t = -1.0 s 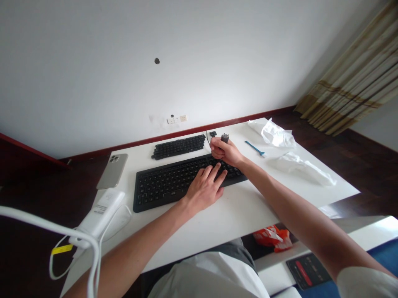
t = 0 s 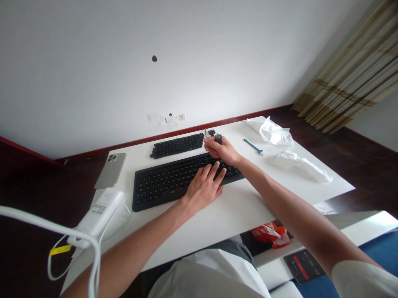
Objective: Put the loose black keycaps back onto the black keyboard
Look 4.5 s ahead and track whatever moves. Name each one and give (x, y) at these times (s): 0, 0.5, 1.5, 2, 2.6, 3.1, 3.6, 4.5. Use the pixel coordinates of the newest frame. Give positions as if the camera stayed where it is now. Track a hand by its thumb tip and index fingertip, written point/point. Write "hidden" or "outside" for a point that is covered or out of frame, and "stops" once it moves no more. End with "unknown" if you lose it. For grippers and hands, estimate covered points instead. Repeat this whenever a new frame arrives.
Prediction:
black keycap puller tool: (217, 143) (205, 148) (220, 145) (223, 143) (226, 143) (230, 142) (216, 145) (195, 149)
left hand: (222, 185)/(225, 169) (222, 185)/(224, 169) (222, 186)/(224, 170) (222, 186)/(224, 169) (222, 186)/(225, 169) (222, 186)/(225, 170) (222, 185)/(225, 165) (195, 156)/(194, 150)
right hand: (204, 139)/(209, 150) (192, 147)/(199, 157) (206, 142)/(210, 152) (211, 139)/(214, 148) (216, 136)/(218, 146) (221, 135)/(223, 143) unknown

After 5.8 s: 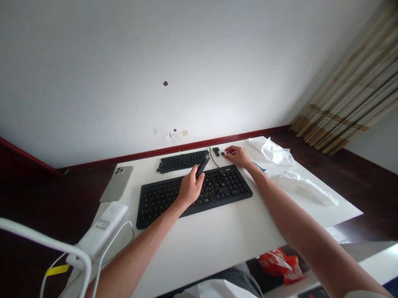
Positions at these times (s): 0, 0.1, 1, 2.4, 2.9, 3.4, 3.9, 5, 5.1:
black keycap puller tool: (202, 166) (203, 166) (203, 167) (201, 165) (209, 162) (238, 160) (239, 160) (235, 162) (235, 162)
left hand: (203, 172)/(203, 168) (203, 172)/(203, 168) (204, 173)/(203, 169) (203, 171)/(202, 166) (208, 175)/(205, 163) (233, 211)/(233, 190) (229, 205)/(233, 191) stops
right hand: (225, 155)/(225, 151) (225, 155)/(226, 153) (222, 153)/(222, 153) (217, 155)/(217, 154) (209, 164)/(205, 161) (241, 155)/(238, 150) (240, 154)/(237, 153) (234, 158)/(231, 159) (234, 158)/(231, 159)

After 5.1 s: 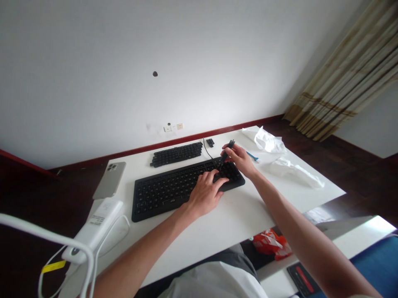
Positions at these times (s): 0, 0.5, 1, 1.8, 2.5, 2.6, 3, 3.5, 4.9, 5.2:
black keycap puller tool: (227, 152) (227, 152) (226, 153) (226, 157) (227, 159) (228, 159) (220, 157) (218, 159) (217, 164) (197, 160)
left hand: (222, 192)/(228, 180) (222, 192)/(229, 181) (222, 192)/(229, 181) (218, 192)/(228, 182) (218, 192)/(227, 182) (218, 191)/(227, 182) (218, 192)/(227, 182) (217, 192)/(227, 182) (217, 181)/(208, 156) (202, 166)/(203, 160)
right hand: (226, 148)/(224, 150) (226, 148)/(223, 149) (226, 149)/(223, 150) (219, 168)/(216, 167) (222, 170)/(219, 170) (223, 170)/(219, 169) (215, 167)/(215, 169) (215, 169)/(215, 171) (209, 172)/(212, 172) (212, 173)/(212, 168)

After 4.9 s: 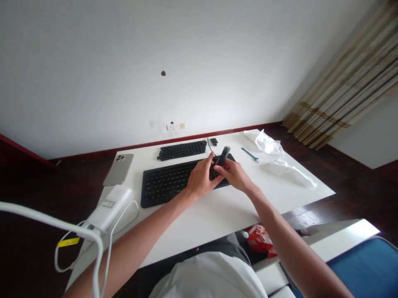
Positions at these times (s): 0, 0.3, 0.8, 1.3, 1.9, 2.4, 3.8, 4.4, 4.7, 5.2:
black keycap puller tool: (222, 159) (203, 155) (202, 155) (203, 157) stops
black keycap: hidden (219, 165) (220, 168) (226, 143) (224, 146) (223, 145) (219, 145) stops
left hand: (221, 174)/(215, 152) (208, 161)/(209, 156) (208, 161)/(209, 158) stops
right hand: (215, 166)/(217, 167) (218, 167)/(218, 163) (222, 169)/(220, 169) (227, 143)/(226, 142) (226, 146)/(225, 146) (224, 146)/(223, 145) (221, 146)/(220, 143) (220, 145)/(220, 143) (220, 144)/(221, 143) (223, 139)/(224, 142)

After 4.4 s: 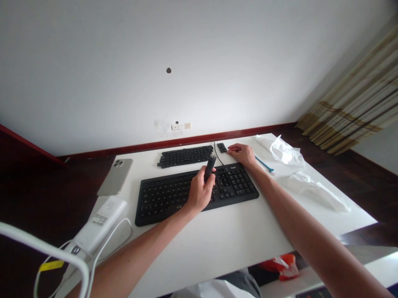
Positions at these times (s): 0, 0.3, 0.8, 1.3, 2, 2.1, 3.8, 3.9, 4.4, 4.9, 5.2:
black keycap puller tool: (210, 169) (209, 169) (210, 170) (210, 169) (209, 170) (208, 170) hidden (212, 170) (245, 150) (241, 158) (237, 161)
right hand: (228, 152)/(229, 149) (228, 151)/(229, 149) (232, 145)/(233, 148) (235, 145)/(235, 150) (234, 144)/(233, 150) (234, 145)/(233, 150) (223, 160)/(222, 158) (218, 172)/(216, 166) (242, 144)/(244, 148) (232, 150)/(237, 156) (226, 154)/(234, 161)

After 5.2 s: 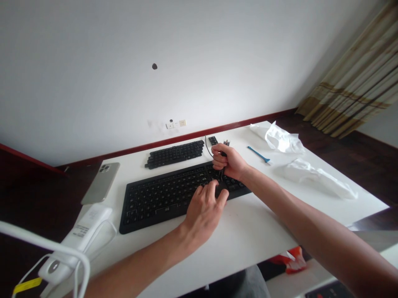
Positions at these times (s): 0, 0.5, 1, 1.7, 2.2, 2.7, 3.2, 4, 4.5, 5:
black keycap puller tool: (224, 154) (223, 155) (223, 156) (224, 166) (225, 160) (221, 166) (228, 160) (197, 155) (189, 151) (192, 152)
black keycap: hidden hidden hidden hidden hidden hidden hidden hidden (215, 188) (225, 143)
left hand: (220, 199)/(224, 194) (218, 199)/(224, 194) (218, 198)/(225, 193) (221, 209)/(229, 195) (220, 209)/(230, 196) (221, 213)/(228, 197) (219, 212)/(228, 197) (198, 165)/(195, 156) (193, 161)/(194, 160) (194, 162)/(195, 162)
right hand: (212, 147)/(221, 155) (211, 150)/(218, 157) (212, 149)/(217, 156) (213, 169)/(217, 178) (214, 161)/(221, 168) (202, 173)/(211, 181) (219, 159)/(227, 166) (208, 169)/(205, 161) (217, 191)/(215, 187) (224, 146)/(223, 145)

